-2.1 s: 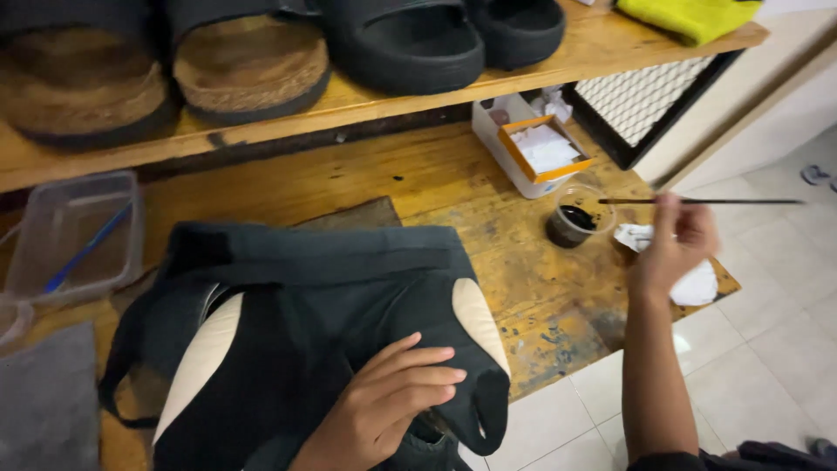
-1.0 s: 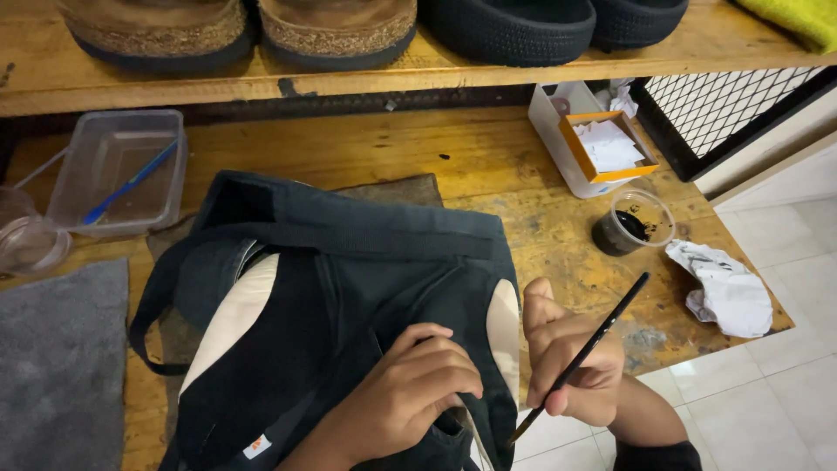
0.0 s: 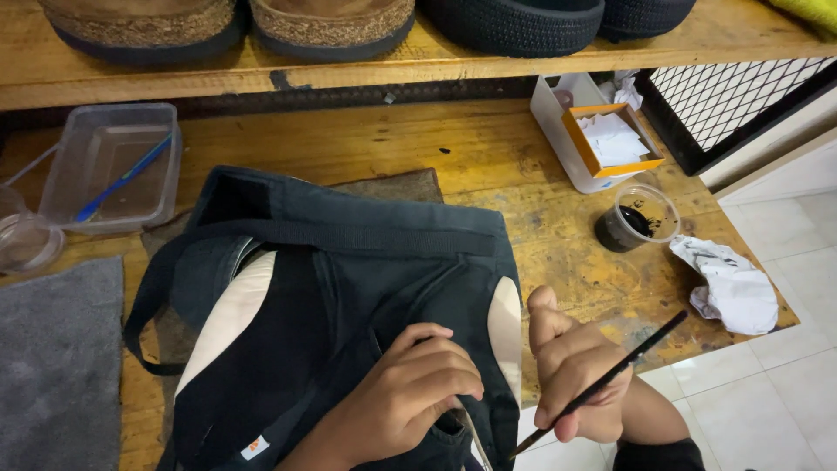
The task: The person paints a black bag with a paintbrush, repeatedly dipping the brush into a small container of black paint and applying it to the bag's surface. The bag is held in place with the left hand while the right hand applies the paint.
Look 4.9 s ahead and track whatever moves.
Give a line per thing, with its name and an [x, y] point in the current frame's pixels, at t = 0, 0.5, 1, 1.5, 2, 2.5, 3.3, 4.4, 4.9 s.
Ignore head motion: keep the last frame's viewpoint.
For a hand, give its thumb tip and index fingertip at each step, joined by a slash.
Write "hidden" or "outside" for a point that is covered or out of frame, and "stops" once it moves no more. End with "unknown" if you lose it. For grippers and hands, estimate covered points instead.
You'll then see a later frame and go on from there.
thin black paintbrush: [599, 385] [600, 378] [587, 384] [582, 379] [575, 370] [616, 402] [612, 398] [613, 396] [619, 397]
right hand: [558, 432]/[540, 420] [556, 421]/[542, 413] [544, 427]/[533, 417] [541, 419]/[533, 410] [534, 409]/[525, 400] [564, 441]/[552, 423] [555, 434]/[546, 415] [554, 423]/[551, 409] [555, 423]/[552, 409]

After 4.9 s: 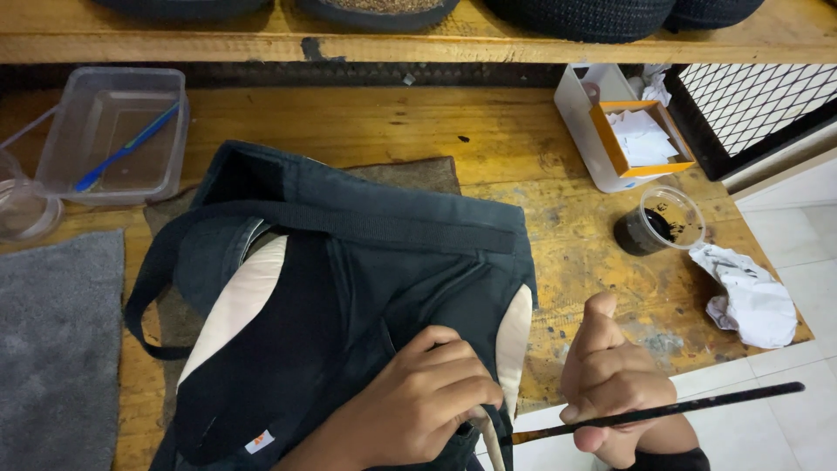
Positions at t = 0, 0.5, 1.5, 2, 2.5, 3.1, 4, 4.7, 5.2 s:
thin black paintbrush: [654, 413] [663, 429] [672, 448] [672, 434] [677, 434] [669, 424] [687, 428] [670, 451] [808, 220]
right hand: [585, 438]/[576, 419] [585, 448]/[583, 436] [592, 450]/[598, 447] [587, 406]/[589, 414] [601, 457]/[591, 446] [600, 446]/[578, 430] [621, 463]/[590, 436] [553, 365]/[559, 364] [764, 202]/[759, 237]

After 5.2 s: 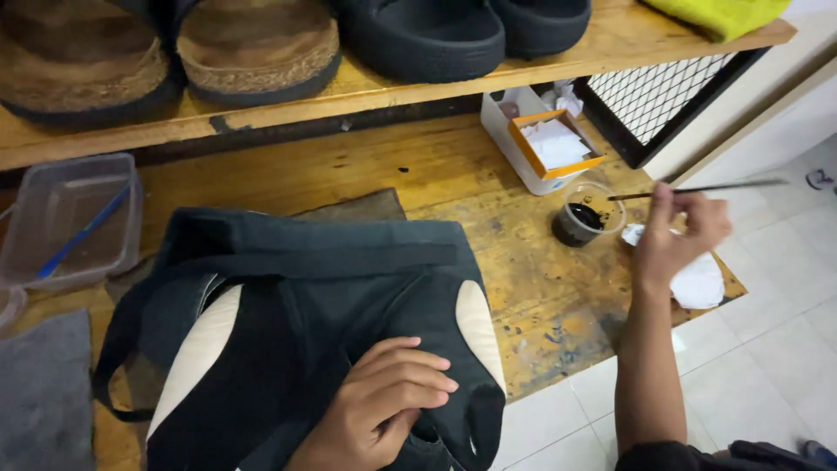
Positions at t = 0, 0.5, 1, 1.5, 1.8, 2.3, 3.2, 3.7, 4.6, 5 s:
thin black paintbrush: [697, 190] [631, 180] [627, 180] [694, 190] [667, 246] [546, 370] [567, 397] [578, 416] [637, 392] [700, 188]
right hand: [661, 181]/[664, 212] [601, 189]/[610, 212] [595, 192]/[605, 212] [658, 185]/[655, 208] [620, 270]/[598, 289] [506, 418]/[493, 408] [509, 434]/[497, 420] [509, 447]/[500, 429] [558, 406]/[549, 389] [664, 180]/[668, 218]

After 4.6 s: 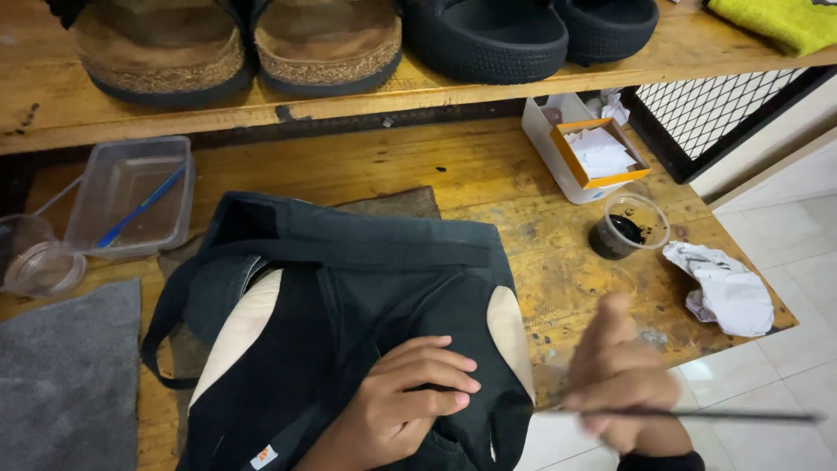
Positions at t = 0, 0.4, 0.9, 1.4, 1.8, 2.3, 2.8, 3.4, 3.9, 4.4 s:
thin black paintbrush: [680, 413] [756, 208] [680, 202] [691, 207] [770, 221] [564, 348] [561, 349] [577, 364] [583, 377] [591, 380]
left hand: [460, 392]/[465, 407] [451, 389]/[465, 403] [450, 385]/[461, 398] [447, 387]/[460, 401] [449, 383]/[443, 405] stops
right hand: [593, 419]/[582, 401] [715, 198]/[718, 237] [650, 207]/[655, 227] [666, 203]/[672, 226] [729, 218]/[714, 245] [535, 390]/[518, 388] [519, 388]/[508, 386] [532, 398]/[519, 390] [532, 412]/[520, 402] [532, 416]/[521, 403]

